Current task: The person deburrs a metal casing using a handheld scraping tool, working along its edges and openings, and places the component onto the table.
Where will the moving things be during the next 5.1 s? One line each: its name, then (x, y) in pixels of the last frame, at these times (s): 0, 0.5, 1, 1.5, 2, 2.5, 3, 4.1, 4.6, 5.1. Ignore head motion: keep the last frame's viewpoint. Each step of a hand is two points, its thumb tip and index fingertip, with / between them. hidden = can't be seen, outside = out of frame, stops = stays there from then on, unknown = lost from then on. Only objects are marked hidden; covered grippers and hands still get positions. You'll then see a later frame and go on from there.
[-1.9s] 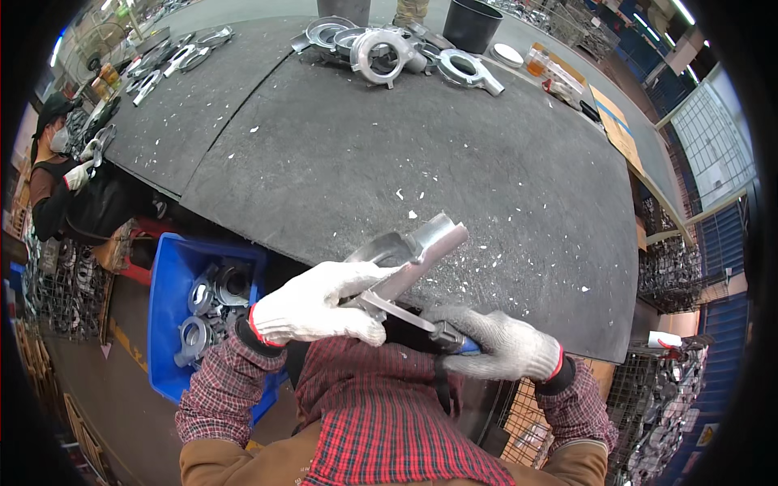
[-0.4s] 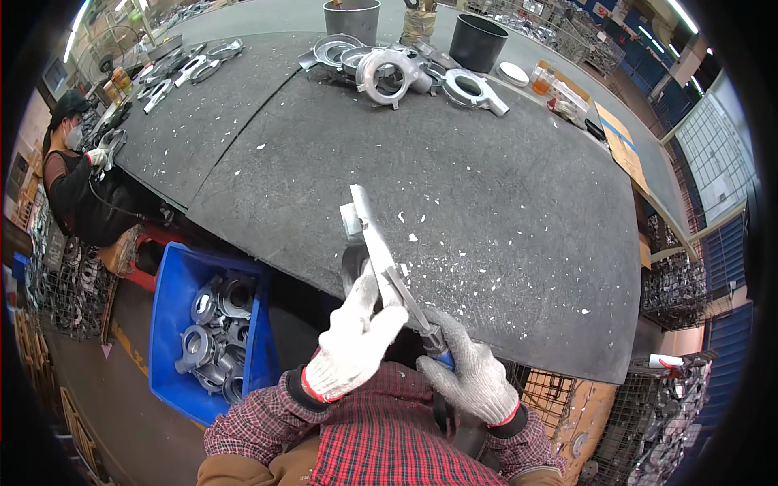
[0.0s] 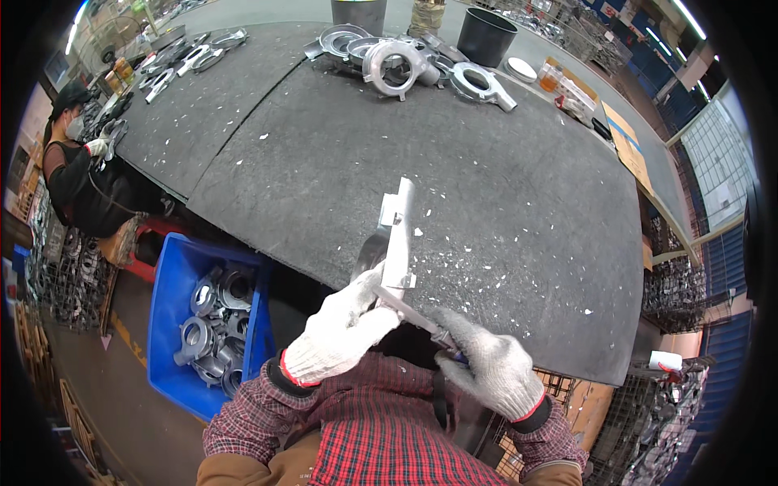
silver metal casing: (391, 243) (395, 247) (419, 261) (417, 258) (412, 275) (422, 286) (445, 277) (402, 247) (422, 249) (412, 248)
blue-handled deburring file tool: (438, 334) (437, 334) (447, 325) (453, 340) (444, 327) (484, 316) (476, 322) (466, 331) (466, 317) (464, 319)
left hand: (391, 308)/(397, 269) (394, 314)/(400, 276) (404, 318)/(407, 299) (396, 333)/(405, 293) (403, 333)/(410, 283) (407, 364)/(426, 299) (417, 341)/(440, 304) (417, 307)/(418, 251) (416, 321)/(425, 286) (413, 321)/(418, 294)
right hand: (441, 363)/(444, 310) (442, 358)/(445, 307) (454, 347)/(452, 299) (460, 362)/(456, 306) (445, 356)/(447, 306) (482, 346)/(486, 289) (489, 360)/(486, 309) (445, 362)/(458, 296) (460, 345)/(472, 289) (455, 354)/(463, 299)

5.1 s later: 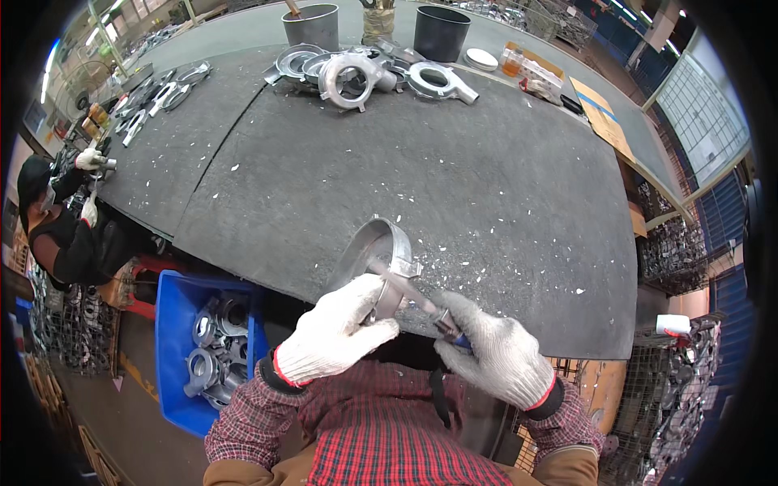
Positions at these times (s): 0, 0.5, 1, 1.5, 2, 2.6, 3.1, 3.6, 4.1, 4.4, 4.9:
silver metal casing: (382, 259) (391, 270) (387, 273) (379, 279) (380, 284) (378, 298) (367, 286) (380, 328) (370, 326) (323, 302) (353, 291)
blue-handled deburring file tool: (442, 321) (432, 331) (438, 323) (436, 327) (431, 342) (421, 344) (427, 348) (418, 356) (428, 376) (418, 372) (426, 353)
left hand: (392, 329)/(395, 302) (379, 311)/(388, 276) (378, 324)/(386, 313) (370, 334)/(380, 314) (373, 340)/(383, 320) (387, 369)/(380, 290) (386, 359)/(378, 318) (377, 368)/(389, 341) (372, 395)/(377, 341) (370, 381)/(353, 317) (375, 340)/(367, 289)
right hand: (439, 356)/(438, 301) (443, 352)/(437, 309) (443, 348)/(441, 302) (437, 356)/(436, 303) (439, 367)/(429, 316) (423, 374)/(415, 322) (430, 374)/(423, 322) (444, 366)/(421, 329) (440, 407)/(416, 366) (428, 403)/(407, 357) (427, 383)/(419, 330)

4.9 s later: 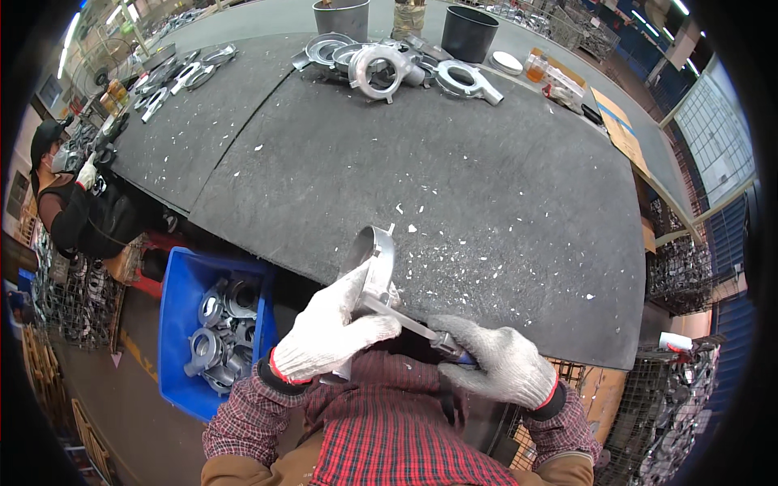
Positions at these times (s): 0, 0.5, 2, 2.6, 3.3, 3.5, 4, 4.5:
silver metal casing: (374, 273) (374, 286) (376, 288) (405, 287) (391, 279) (384, 287) (288, 303) hidden
blue-handled deburring file tool: (441, 341) (433, 330) (423, 316) (458, 291) (428, 335) (425, 352) (397, 395) (503, 300)
left hand: (393, 324)/(388, 273) (389, 299)/(389, 262) (371, 328)/(402, 265) (396, 330)/(420, 284) (383, 364)/(402, 266) (372, 379)/(404, 282) (293, 379)/(296, 303) (415, 183)/(411, 143)
right hand: (441, 371)/(437, 318) (431, 359)/(428, 307) (443, 343)/(433, 303) (460, 317)/(453, 274) (440, 362)/(432, 313) (435, 382)/(421, 333) (416, 413)/(387, 372) (478, 316)/(509, 281)

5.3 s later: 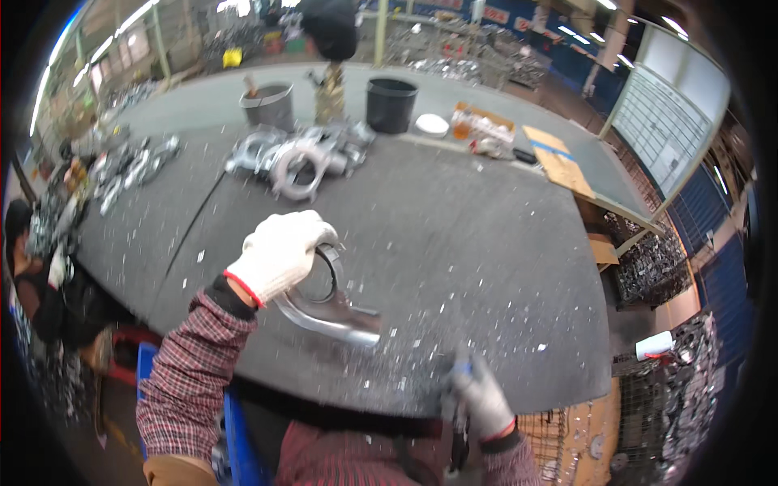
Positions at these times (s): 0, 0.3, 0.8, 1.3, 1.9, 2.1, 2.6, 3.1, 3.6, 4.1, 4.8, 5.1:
silver metal casing: (321, 292) (342, 349) (328, 357) (322, 354) (328, 354) (327, 354) (333, 352) (343, 351) (340, 320) (337, 324) (366, 294) (364, 288)
blue-handled deburring file tool: (461, 368) (418, 395) (372, 410) (333, 387) (342, 368) (344, 368) (350, 366) (405, 358) (418, 401) (353, 408) (388, 331) (388, 329)
left hand: (315, 245)/(334, 243) (330, 319)/(340, 297) (284, 335)/(284, 321) (277, 333)/(273, 318) (288, 356)/(288, 342) (290, 367)/(289, 352) (328, 400)/(325, 384) (353, 396)/(345, 392) (314, 328)/(314, 327) (278, 332)/(286, 336) (347, 304)/(344, 280) (363, 300)/(346, 287)
right hand: (450, 377)/(456, 350) (412, 423)/(424, 368) (397, 438)/(368, 399) (355, 410)/(335, 371) (361, 392)/(341, 354) (363, 390)/(343, 352) (368, 385)/(349, 347) (419, 380)/(402, 341) (424, 425)/(409, 376) (372, 412)/(339, 391) (415, 369)/(396, 320) (424, 366)/(404, 318)

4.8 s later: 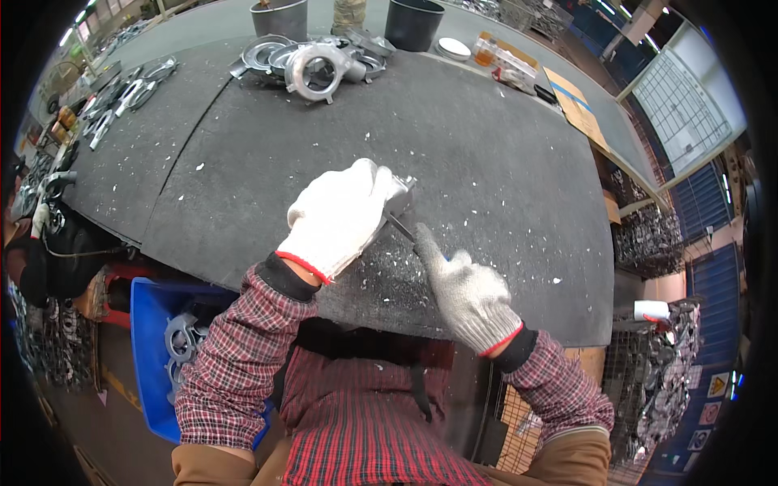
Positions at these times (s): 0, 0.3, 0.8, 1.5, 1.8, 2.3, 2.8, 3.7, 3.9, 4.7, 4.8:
silver metal casing: (391, 198) (392, 190) (356, 241) (343, 342) (342, 342) (345, 342) (349, 334) (357, 343) (354, 310) (318, 245) (315, 241)
blue-handled deburring file tool: (413, 241) (412, 239) (451, 347) (408, 328) (412, 329) (408, 354) (402, 359) (391, 374) (413, 371) (399, 335) (397, 334)
left hand: (373, 208)/(370, 181) (395, 200)/(373, 187) (352, 250)/(371, 217) (336, 358)/(345, 324) (335, 357)/(334, 324) (345, 362)/(339, 323) (350, 353)/(349, 314) (345, 405)/(357, 354) (359, 404)/(359, 331) (354, 313)/(346, 267) (357, 309)/(344, 266)
right hand: (439, 284)/(423, 229) (449, 282)/(430, 228) (451, 372)/(430, 322) (417, 353)/(407, 311) (420, 349)/(408, 306) (419, 382)/(399, 346) (407, 380)/(400, 337) (429, 381)/(397, 349) (428, 397)/(399, 350) (394, 372)/(393, 309) (392, 368)/(395, 306)

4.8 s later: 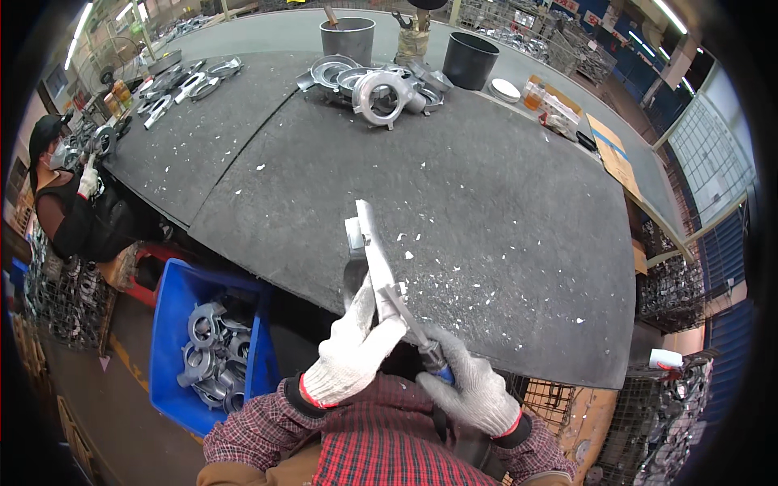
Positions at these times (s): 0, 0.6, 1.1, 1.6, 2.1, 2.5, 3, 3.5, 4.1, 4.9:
silver metal casing: (368, 255) (391, 277) (401, 273) (410, 283) (409, 282) (363, 273) (396, 286) (427, 294) (395, 266) (393, 265)
blue-handled deburring file tool: (429, 351) (435, 353) (449, 332) (445, 349) (452, 345) (443, 344) (443, 357) (467, 347) (459, 358) (447, 337)
left hand: (398, 322)/(390, 282) (394, 344)/(396, 295) (388, 348)/(399, 296) (392, 334)/(405, 313) (393, 343)/(402, 313) (395, 329)/(397, 280) (400, 340)/(406, 306) (405, 339)/(423, 316) (403, 344)/(411, 285) (416, 305)/(410, 266)
right hand: (419, 382)/(431, 325) (438, 380)/(435, 329) (443, 357)/(452, 304) (447, 372)/(445, 332) (456, 365)/(455, 317) (443, 367)/(444, 318) (443, 384)/(436, 333) (475, 370)/(473, 316) (456, 393)/(443, 341) (434, 365)/(452, 307)

